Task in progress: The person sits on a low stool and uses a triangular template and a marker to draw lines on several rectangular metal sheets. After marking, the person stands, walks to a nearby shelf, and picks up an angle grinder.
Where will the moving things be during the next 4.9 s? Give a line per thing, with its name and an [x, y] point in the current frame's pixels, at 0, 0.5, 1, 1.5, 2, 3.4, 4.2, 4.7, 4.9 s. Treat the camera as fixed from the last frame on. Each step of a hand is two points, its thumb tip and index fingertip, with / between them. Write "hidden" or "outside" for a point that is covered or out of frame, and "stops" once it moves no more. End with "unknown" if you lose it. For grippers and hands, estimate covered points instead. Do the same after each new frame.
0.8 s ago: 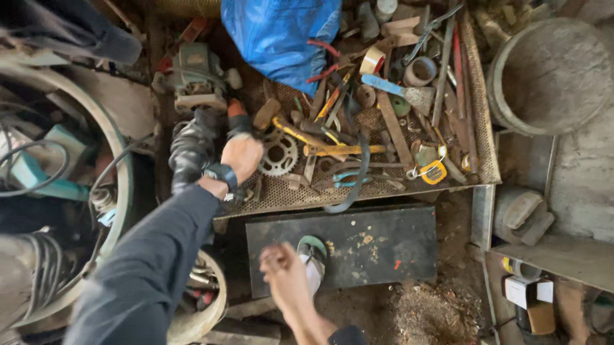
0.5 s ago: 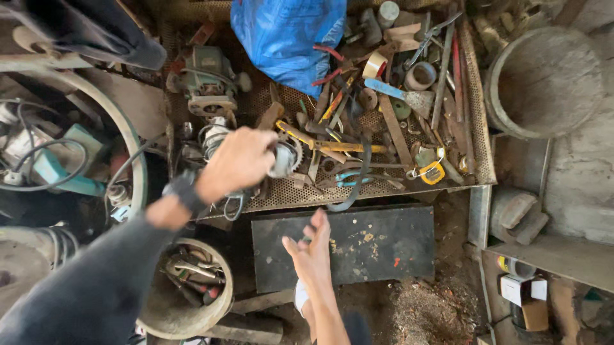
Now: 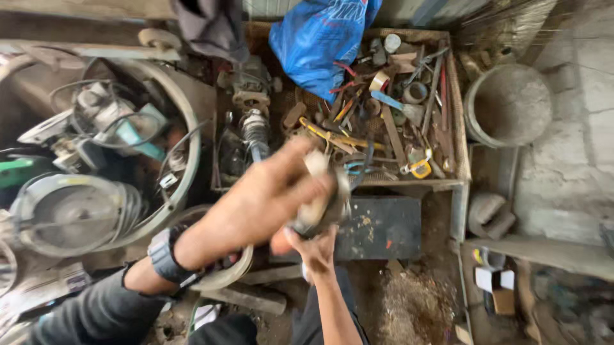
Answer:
orange and black angle grinder: [313, 209] outside outside outside hidden hidden outside outside outside
left hand: [313, 192]/[316, 176] outside outside outside outside outside outside outside outside
right hand: [293, 226]/[299, 205] outside outside outside unknown

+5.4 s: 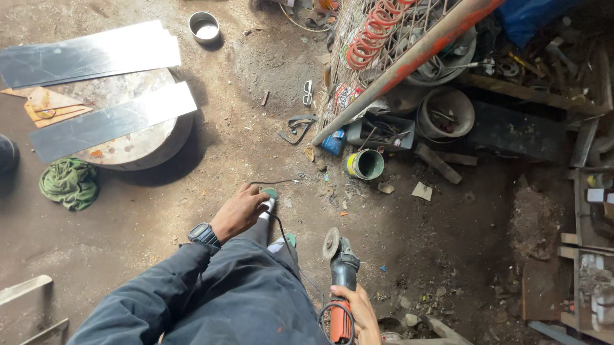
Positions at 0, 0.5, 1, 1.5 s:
orange and black angle grinder: [343, 278] [294, 216] [245, 155] [261, 156]
left hand: [266, 207]/[268, 198] [229, 161]/[233, 154] [194, 155]/[193, 155] [227, 153]/[228, 151]
right hand: [335, 288]/[336, 286] [296, 214]/[283, 223] [247, 154]/[235, 164] [256, 155]/[262, 161]

